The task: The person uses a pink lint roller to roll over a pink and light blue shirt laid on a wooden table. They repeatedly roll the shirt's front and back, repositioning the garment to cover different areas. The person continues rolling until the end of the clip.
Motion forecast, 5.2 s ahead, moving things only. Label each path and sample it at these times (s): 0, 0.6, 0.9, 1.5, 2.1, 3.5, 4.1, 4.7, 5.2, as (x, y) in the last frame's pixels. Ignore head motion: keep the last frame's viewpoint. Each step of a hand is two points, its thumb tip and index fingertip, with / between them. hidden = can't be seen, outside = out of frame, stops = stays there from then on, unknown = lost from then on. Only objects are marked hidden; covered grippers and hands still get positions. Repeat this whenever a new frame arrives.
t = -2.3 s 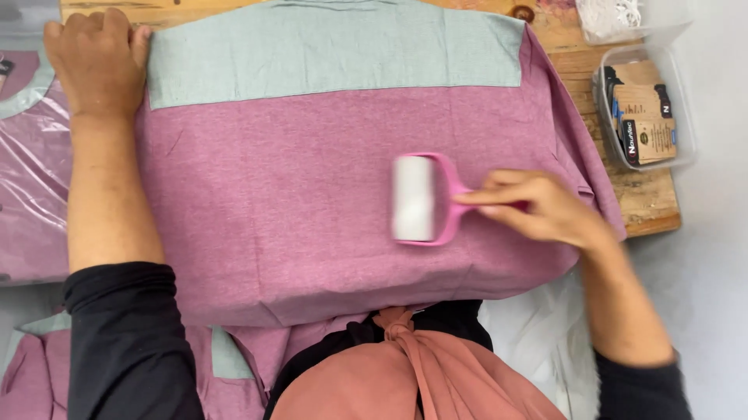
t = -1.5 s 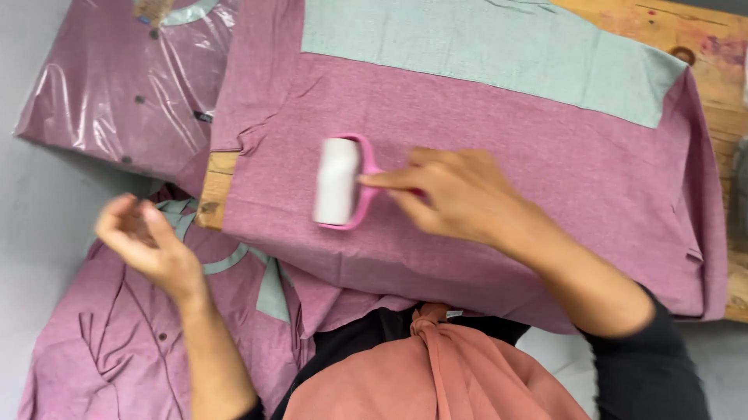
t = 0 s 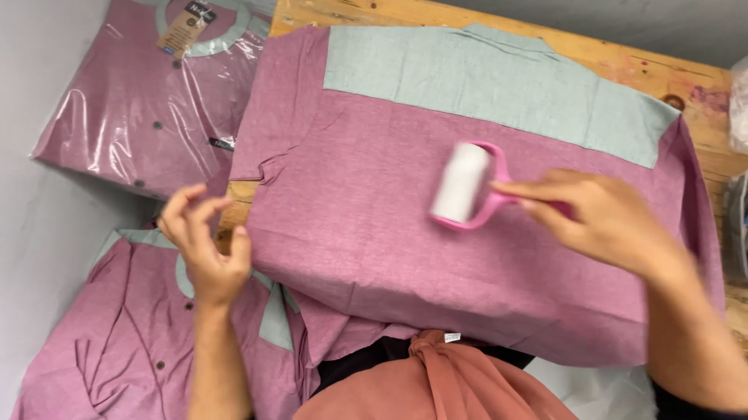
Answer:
pink lint roller: (479, 189) (355, 47) (499, 97) (439, 48) (669, 168) (575, 289) (541, 182) outside outside
left hand: (240, 226)/(229, 203) (290, 8)/(304, 6) (337, 37)/(323, 34) (328, 33)/(316, 36) (328, 31)/(315, 34) (321, 31)/(311, 29) (325, 31)/(315, 30) (308, 36)/(302, 9) (182, 263)/(188, 265)
right hand: (522, 210)/(492, 192) (392, 61)/(371, 45) (542, 109)/(524, 92) (487, 56)/(467, 42) (727, 192)/(706, 170) (611, 348)/(609, 303) (560, 234)/(564, 196) outside outside

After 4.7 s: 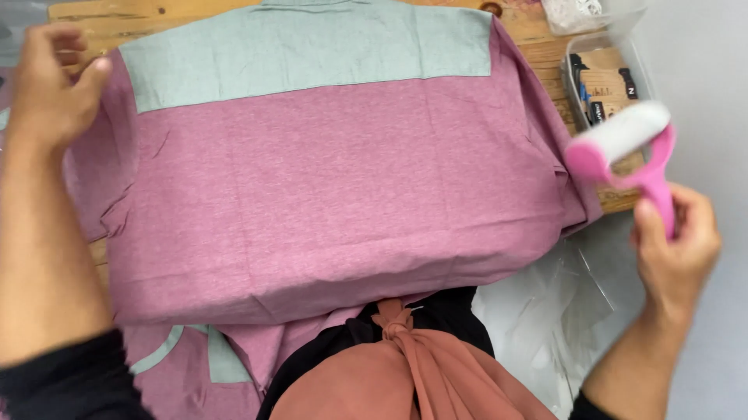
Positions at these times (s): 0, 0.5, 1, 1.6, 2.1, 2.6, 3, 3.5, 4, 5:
pink lint roller: (633, 154) (630, 105) (642, 105) (642, 105) (642, 105) (642, 105) (642, 105) (542, 94) (451, 85) (363, 114)
pink and light blue shirt: (333, 163) (333, 163) (348, 163) (347, 173) (344, 142) (345, 140) (350, 131) (351, 130) (320, 115) (320, 115)
left hand: (101, 66)/(77, 40) (64, 353)/(77, 351) (141, 333)/(152, 340) outside (80, 14)/(95, 25) (101, 17)/(104, 29) (105, 16)/(106, 27) (77, 25)/(96, 24) (2, 26)/(6, 7) (95, 0)/(107, 31)
right hand: (642, 205)/(659, 185) (635, 177)/(654, 166) (554, 240)/(558, 242) (663, 54)/(656, 44) outside outside (421, 115)/(420, 63) unknown

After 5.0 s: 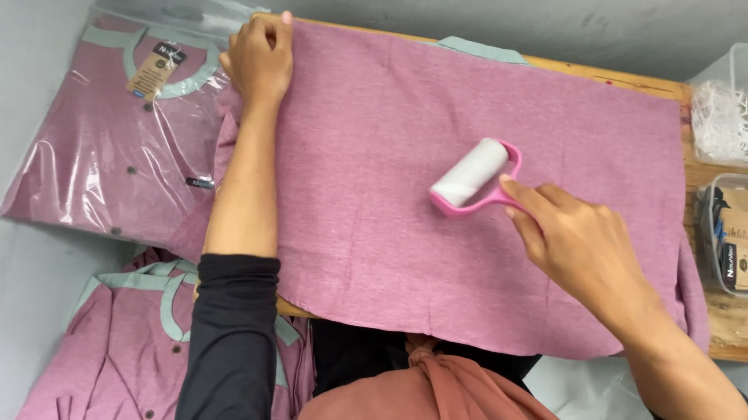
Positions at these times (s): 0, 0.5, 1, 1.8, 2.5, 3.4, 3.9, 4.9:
pink lint roller: (484, 183) (339, 36) (615, 126) (476, 76) (547, 172) (589, 268) (578, 98) (646, 101)
left hand: (285, 19)/(280, 43) (285, 29)/(280, 40) (283, 33)/(274, 41) (285, 33)/(275, 42) (284, 31)/(273, 41) (281, 32)/(271, 39) stops
right hand: (503, 209)/(498, 177) (371, 51)/(358, 26) (658, 144)/(642, 121) (511, 84)/(500, 65) (573, 204)/(575, 168) (619, 310)/(620, 268) (593, 134)/(595, 103) (655, 126)/(659, 103)

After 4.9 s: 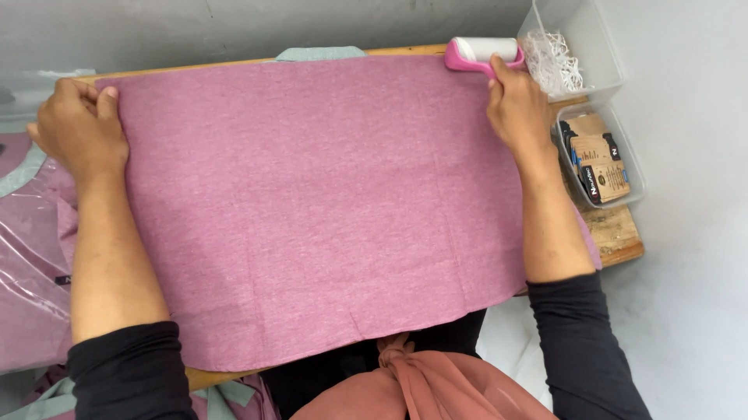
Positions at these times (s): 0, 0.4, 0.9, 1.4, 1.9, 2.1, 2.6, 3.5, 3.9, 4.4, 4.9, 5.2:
pink lint roller: (489, 61) (552, 152) (480, 79) (532, 165) (214, 159) (156, 142) (380, 229) (366, 252) (209, 263) (276, 271) (233, 314) (132, 332)
left hand: (110, 92)/(98, 101) (110, 90)/(99, 99) (109, 92)/(97, 100) (108, 92)/(101, 101) (154, 255)/(120, 222) (167, 299)/(130, 282) (158, 299)/(131, 284) (124, 334)/(130, 295) (46, 371)/(17, 356) (131, 314)/(96, 299) (29, 375)/(3, 362) (34, 373)/outside
right hand: (494, 82)/(491, 61) (570, 187)/(563, 153) (489, 103)/(485, 78) (553, 192)/(538, 162) (254, 175)/(222, 160) (200, 161)/(165, 143) (418, 252)/(389, 240) (409, 272)/(373, 248) (256, 269)/(216, 259) (328, 283)/(287, 266) (295, 318)/(244, 311) (187, 337)/(144, 332)

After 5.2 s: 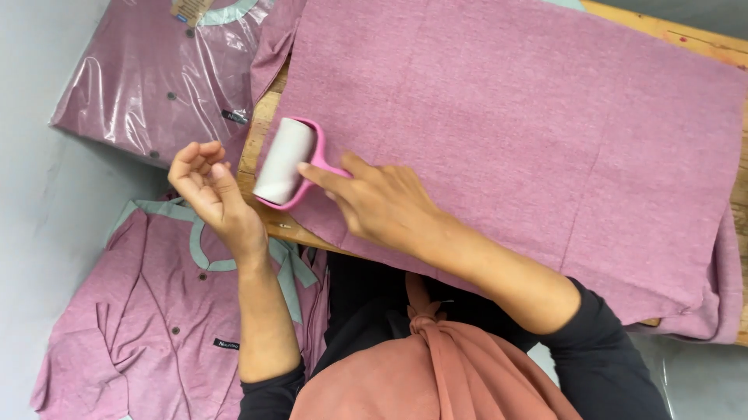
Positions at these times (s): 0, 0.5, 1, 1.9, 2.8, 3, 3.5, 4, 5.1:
pink lint roller: (298, 167) (553, 264) (451, 44) (666, 202) (437, 37) (487, 144) (538, 119) (534, 67) (598, 40)
left hand: (215, 165)/(192, 149) (281, 103)/(266, 69) outside outside outside stops
right hand: (334, 193)/(305, 172) (605, 303)/(569, 263) (473, 77)/(460, 46) (675, 247)/(698, 216) (439, 92)/(441, 47) (496, 201)/(495, 160) (545, 172)/(550, 126) (540, 120)/(545, 71) (596, 91)/(608, 46)

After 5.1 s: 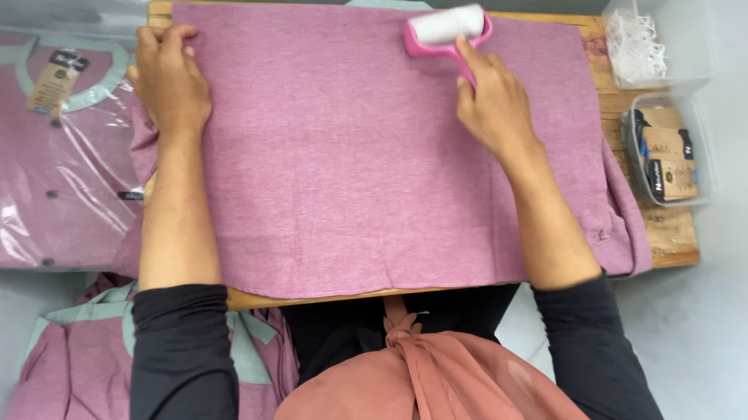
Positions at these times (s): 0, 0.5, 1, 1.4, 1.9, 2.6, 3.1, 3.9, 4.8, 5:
pink lint roller: (451, 39) (595, 281) (481, 34) (566, 206) (563, 113) (609, 65) (577, 182) (546, 142) (481, 22) (485, 138)
right hand: (465, 82)/(461, 41) (632, 325)/(611, 277) (497, 74)/(494, 40) (587, 249)/(583, 218) (570, 148)/(570, 117) (629, 104)/(632, 67) (586, 229)/(588, 191) (580, 189)/(571, 146) (497, 49)/(494, 23) (508, 184)/(502, 142)

